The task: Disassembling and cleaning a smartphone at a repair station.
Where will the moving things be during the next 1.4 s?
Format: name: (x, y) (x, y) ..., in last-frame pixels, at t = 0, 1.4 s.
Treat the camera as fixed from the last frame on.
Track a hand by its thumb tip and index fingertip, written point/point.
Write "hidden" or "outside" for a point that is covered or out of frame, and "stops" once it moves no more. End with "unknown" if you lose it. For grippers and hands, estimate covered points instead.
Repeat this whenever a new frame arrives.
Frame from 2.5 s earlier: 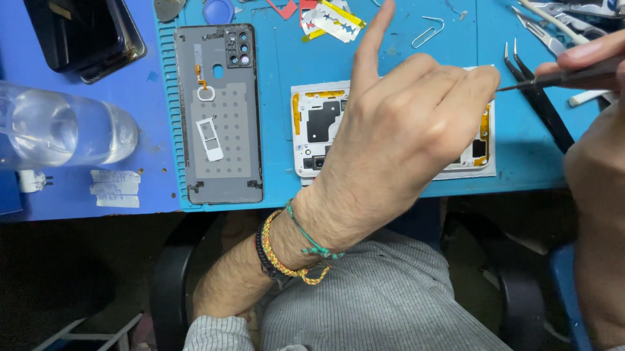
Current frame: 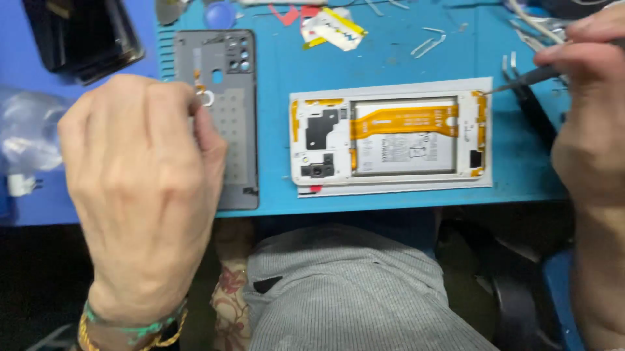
dark precision screwdriver: (553, 70) (579, 105)
left hand: (185, 100)/(183, 115) (453, 118)/(456, 146)
right hand: (594, 52)/(549, 53) (613, 85)/(561, 84)

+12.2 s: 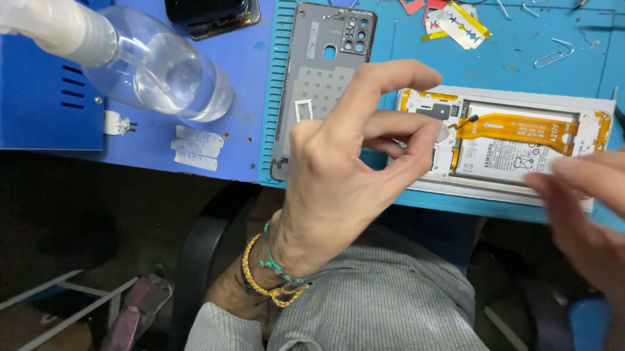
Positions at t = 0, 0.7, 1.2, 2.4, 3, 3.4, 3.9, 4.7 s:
left hand: (419, 125)/(428, 86) (416, 128)/(407, 101) (385, 130)/(398, 138) (408, 124)/(408, 133) (413, 120)/(415, 123) (409, 119)/(416, 118) (409, 119)/(416, 121) (418, 118)/(417, 126)
right hand: (535, 186)/(560, 165) (484, 173)/(460, 138) (476, 174)/(441, 136) (480, 165)/(448, 139) (495, 156)/(453, 137) (507, 136)/(463, 110) (505, 144)/(463, 117) (515, 118)/(462, 110)

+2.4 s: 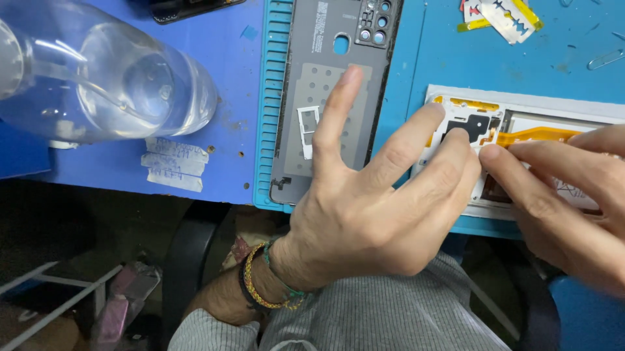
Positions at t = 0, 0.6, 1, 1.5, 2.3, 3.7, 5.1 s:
left hand: (467, 158)/(456, 161) (474, 153)/(465, 147) (468, 152)/(466, 141) (468, 152)/(465, 144) (478, 149)/(465, 150) (461, 191)/(512, 155) (463, 210)/(505, 191)
right hand: (526, 187)/(486, 153) (540, 174)/(492, 151) (552, 147)/(505, 117) (547, 156)/(500, 123) (564, 126)/(500, 114) outside unknown

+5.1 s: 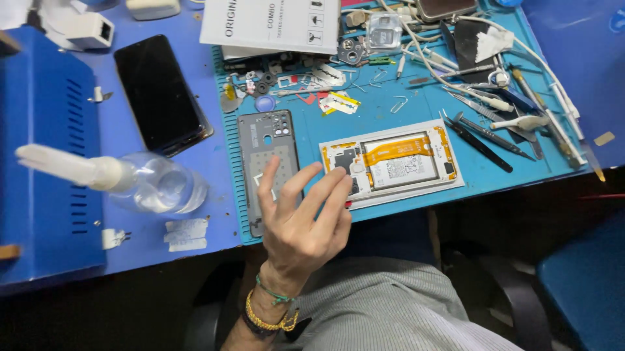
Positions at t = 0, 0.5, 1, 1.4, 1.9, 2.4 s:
clear spray bottle: (151, 181) (151, 181) (151, 181) (159, 204) outside outside
left hand: (335, 195)/(349, 180) outside/(433, 299) outside outside outside outside

